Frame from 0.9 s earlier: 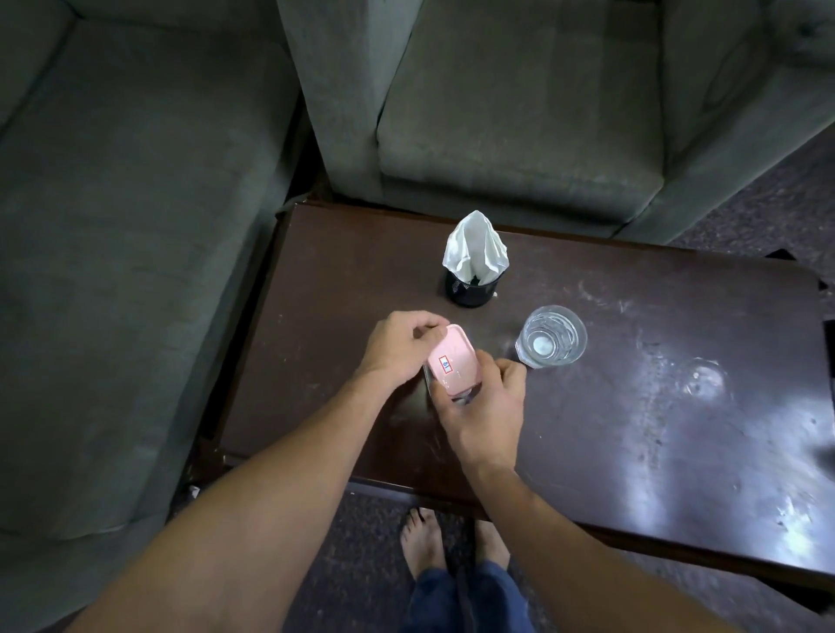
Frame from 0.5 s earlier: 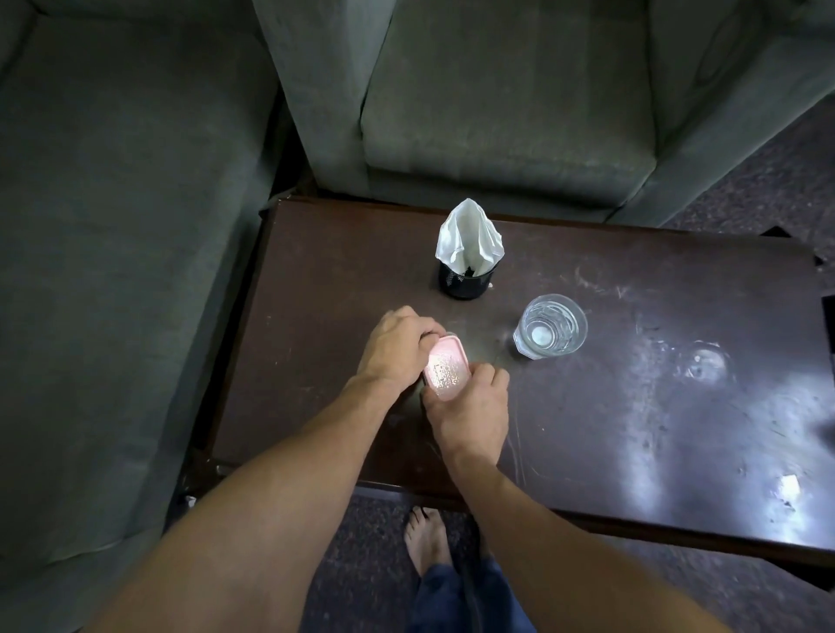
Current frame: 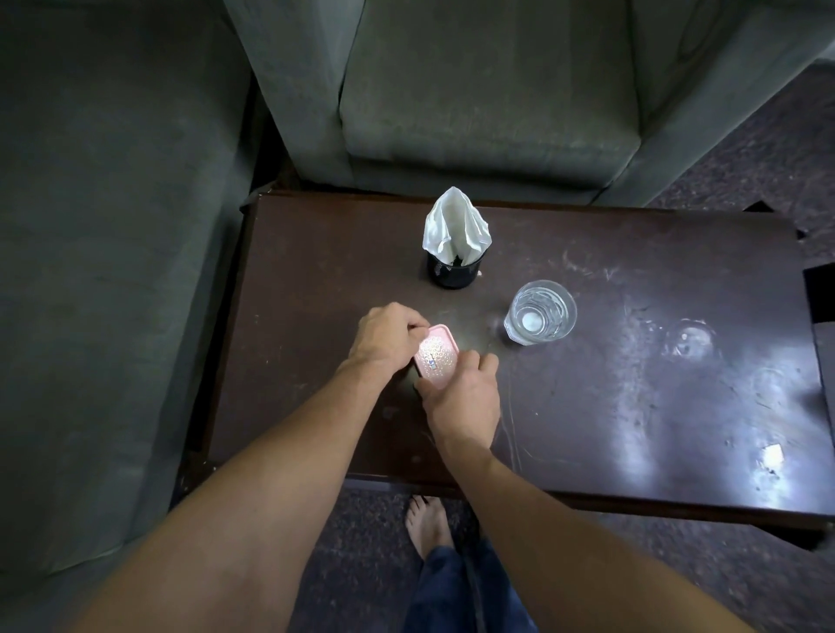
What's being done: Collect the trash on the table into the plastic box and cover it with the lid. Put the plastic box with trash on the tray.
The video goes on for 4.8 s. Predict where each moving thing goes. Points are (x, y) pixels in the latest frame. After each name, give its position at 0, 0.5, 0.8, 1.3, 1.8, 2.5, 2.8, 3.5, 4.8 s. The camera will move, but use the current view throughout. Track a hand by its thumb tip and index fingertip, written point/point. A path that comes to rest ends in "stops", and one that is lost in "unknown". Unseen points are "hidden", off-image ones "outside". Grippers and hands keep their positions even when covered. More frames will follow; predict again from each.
plastic box with pink lid: (437, 356) (435, 354) (481, 372) outside outside outside outside outside hidden
black holder with white napkins: (455, 243) (455, 243) (455, 243) (455, 243) (455, 243) (455, 243) (455, 243) (455, 243) (439, 238)
clear drinking glass: (540, 313) (540, 313) (540, 313) (540, 313) (540, 313) (540, 313) (540, 313) (540, 313) (546, 293)
left hand: (421, 329)/(427, 329) (426, 330)/(428, 334) (445, 345)/(454, 352) outside outside outside outside outside (476, 263)/(425, 242)
right hand: (418, 380)/(457, 366) (415, 380)/(454, 364) (460, 400)/(496, 362) outside outside outside outside outside (524, 314)/(559, 266)

